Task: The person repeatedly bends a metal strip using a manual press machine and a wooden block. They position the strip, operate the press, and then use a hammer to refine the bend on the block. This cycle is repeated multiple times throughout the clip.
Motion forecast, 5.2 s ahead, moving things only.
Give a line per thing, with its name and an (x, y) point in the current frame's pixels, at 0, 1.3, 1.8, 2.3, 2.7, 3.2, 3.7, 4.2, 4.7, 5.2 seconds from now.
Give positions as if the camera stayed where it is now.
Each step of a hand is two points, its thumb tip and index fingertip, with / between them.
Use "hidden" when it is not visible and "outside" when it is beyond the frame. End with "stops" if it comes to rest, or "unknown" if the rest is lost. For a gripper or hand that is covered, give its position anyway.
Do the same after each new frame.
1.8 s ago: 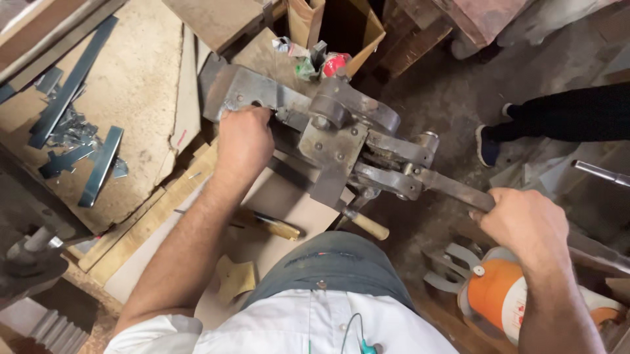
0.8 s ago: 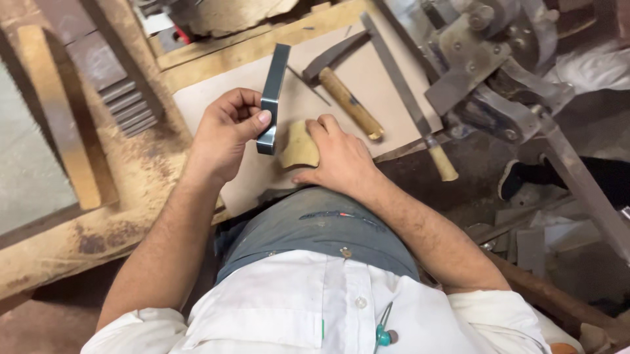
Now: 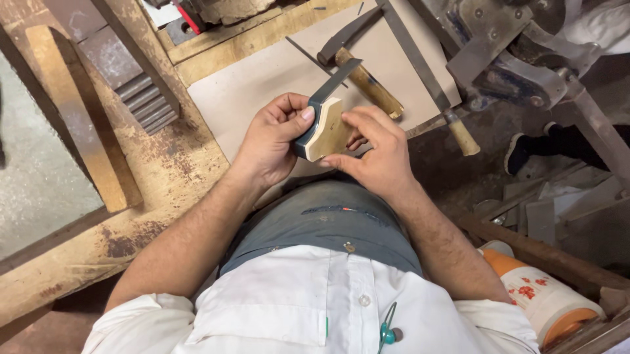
bent blue steel strip: (314, 105) (335, 100) (302, 92) (359, 109) (418, 94) outside outside outside outside outside
shaped wooden block: (328, 132) (376, 123) (378, 115) (360, 157) stops
long steel press lever: (605, 138) (605, 138) (605, 138) (605, 138) (605, 138) (574, 232) (587, 258) (588, 261) (603, 256) (599, 251)
left hand: (309, 109)/(313, 106) (330, 111)/(327, 109) (306, 104)/(303, 101) (352, 125)/(345, 114) (368, 92)/(387, 90) outside (374, 7)/outside (370, 3)/outside (383, 4)/outside (384, 8)/(407, 0)
right hand: (321, 165)/(342, 117) (326, 160)/(358, 112) (329, 151)/(361, 105) (366, 120)/(366, 108) (436, 123)/(453, 94) (528, 200)/(549, 204) (554, 232)/(558, 233) (550, 242)/(557, 240) (563, 236)/(560, 225) (561, 231)/(556, 223)

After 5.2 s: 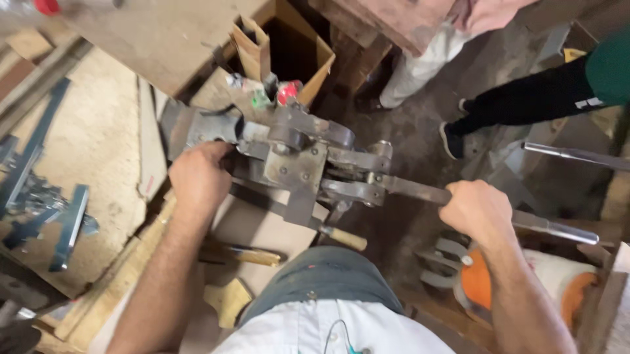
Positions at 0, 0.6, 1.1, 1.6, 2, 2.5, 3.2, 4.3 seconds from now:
bent blue steel strip: (239, 124) (224, 186) (197, 300) (223, 289) (221, 278) (224, 273) (209, 254) (220, 138)
shaped wooden block: (227, 301) (227, 301) (227, 301) (176, 302) (166, 337) outside (184, 314) (196, 304)
long steel press lever: (482, 207) (437, 179) (437, 179) (437, 179) (437, 179) (437, 179) (437, 179) (475, 189)
left hand: (221, 163)/(233, 150) (197, 235)/(213, 217) (185, 293)/(191, 285) (229, 311)/(227, 299) (236, 303)/(235, 285) (235, 284)/(237, 281) (220, 267)/(216, 263) (211, 153)/(214, 153)
right hand: (451, 210)/(449, 203) (389, 181)/(401, 159) (267, 264)/(249, 243) (252, 266)/(228, 245) (253, 288)/(228, 270) (242, 318)/(224, 269) (252, 293)/(246, 245) (426, 193)/(446, 185)

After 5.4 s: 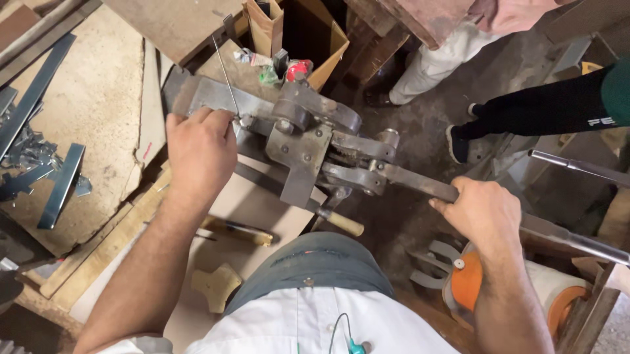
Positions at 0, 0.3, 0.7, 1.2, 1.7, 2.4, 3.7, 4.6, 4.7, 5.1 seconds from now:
bent blue steel strip: (237, 112) (216, 140) (170, 235) (184, 253) (214, 234) (226, 231) (257, 177) (227, 107) (233, 104) (237, 113)
shaped wooden block: (217, 287) (217, 287) (212, 270) (173, 279) (212, 257) (228, 252) (202, 274) stops
long steel press lever: (492, 208) (406, 142) (406, 142) (406, 142) (406, 142) (406, 142) (406, 142) (490, 198) (479, 206) (477, 212)
left hand: (230, 126)/(232, 119) (212, 164)/(207, 152) (176, 243)/(168, 241) (180, 257)/(183, 258) (213, 239)/(212, 237) (224, 231)/(228, 232) (236, 214)/(236, 201) (197, 133)/(207, 124) (198, 135)/(209, 126) (203, 138)/(213, 131)
right hand: (430, 204)/(450, 195) (353, 202)/(366, 181) (247, 280)/(227, 236) (220, 284)/(210, 241) (226, 290)/(226, 230) (244, 264)/(229, 229) (310, 187)/(315, 168) (436, 198)/(464, 194) (427, 202)/(453, 202) (426, 207)/(448, 209)

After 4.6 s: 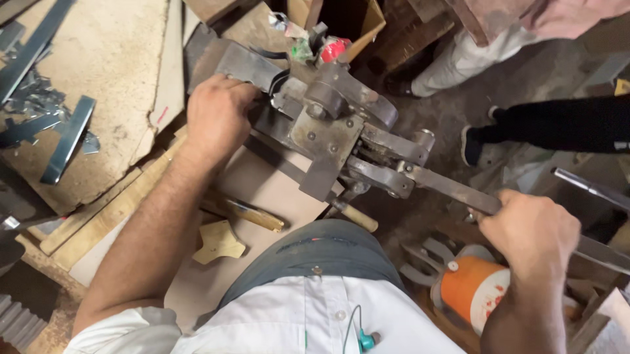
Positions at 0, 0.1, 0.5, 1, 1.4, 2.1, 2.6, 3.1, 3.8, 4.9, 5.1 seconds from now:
bent blue steel strip: (277, 83) (282, 81) (285, 91) (285, 85) (280, 84) (217, 224) (207, 239) (212, 218) (241, 211) (260, 202) (245, 206)
shaped wooden block: (219, 242) (219, 242) (219, 242) (219, 242) (219, 242) (219, 242) (241, 216) (235, 222) (248, 228) (261, 229) (257, 236)
long steel press lever: (527, 218) (513, 225) (509, 231) (517, 246) (505, 229) (486, 161) stops
left hand: (242, 104)/(254, 97) (243, 107)/(255, 99) (246, 111)/(258, 105) (254, 119)/(265, 110) (254, 113)/(265, 102) (206, 232)/(228, 226) (209, 246)/(193, 251) (220, 228)/(215, 228) (239, 217)/(237, 212) (262, 209)/(263, 206) (242, 213)/(239, 210)
right hand: (468, 209)/(497, 210) (458, 212)/(484, 216) (455, 217)/(476, 223) (469, 223)/(479, 225) (463, 216)/(471, 215) (347, 210)/(353, 196) (274, 217)/(236, 210) (250, 244)/(243, 200) (258, 259)/(260, 207) (266, 246)/(273, 209) (270, 233)/(276, 212)

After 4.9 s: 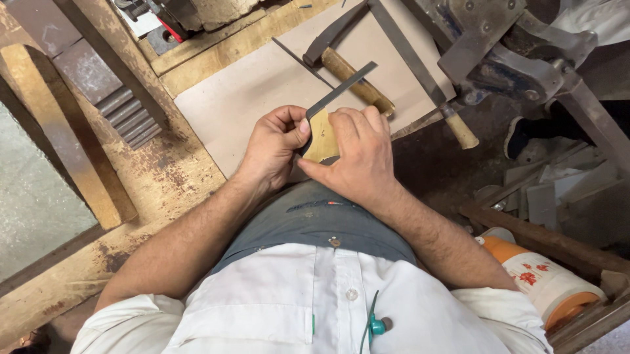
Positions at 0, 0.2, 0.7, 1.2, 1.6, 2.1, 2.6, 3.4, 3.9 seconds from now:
bent blue steel strip: (309, 114) (290, 112) (297, 95) (358, 62) (520, 119) (531, 115) (532, 111) (527, 109) (534, 104)
shaped wooden block: (321, 138) (310, 145) (311, 134) stops
wooden-handled hammer: (345, 73) (345, 73) (344, 79) (424, 156) (548, 209) (563, 157) (558, 151) (548, 152) (529, 144)
left hand: (309, 122)/(311, 120) (285, 120)/(284, 115) (293, 118)/(290, 104) (348, 92)/(348, 71) (504, 134)/(502, 128) (514, 127)/(505, 124) (514, 127)/(507, 124) (512, 124)/(502, 122) (509, 126)/(501, 124)
right hand: (305, 163)/(329, 123) (314, 151)/(327, 130) (351, 107)/(361, 83) (415, 175)/(426, 149) (512, 219)/(537, 208) (541, 184)/(587, 157) (543, 184)/(586, 153) (542, 188)/(583, 156) (534, 181)/(573, 146)

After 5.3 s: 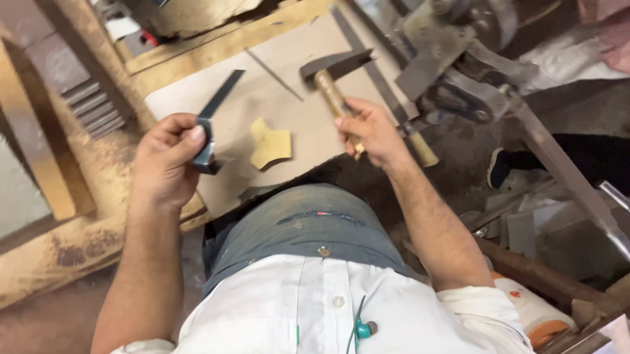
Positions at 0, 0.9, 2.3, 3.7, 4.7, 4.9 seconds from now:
bent blue steel strip: (205, 121) (271, 107) (292, 106) outside outside outside
shaped wooden block: (270, 145) (279, 129) (310, 135) (251, 155) stops
wooden-handled hammer: (333, 96) (298, 104) stops
long steel press lever: (563, 172) (563, 172) (563, 172) (536, 214) (547, 240) (544, 238)
left hand: (200, 130)/(198, 123) (264, 106)/(270, 110) (287, 123)/(285, 115) (335, 2)/outside (330, 15)/(342, 9) (332, 12)/(346, 6)
right hand: (337, 121)/(333, 103) (276, 164)/(297, 118) (316, 138)/(325, 126) (482, 176)/(504, 179) (489, 194)/(507, 200) (489, 193)/(503, 199)

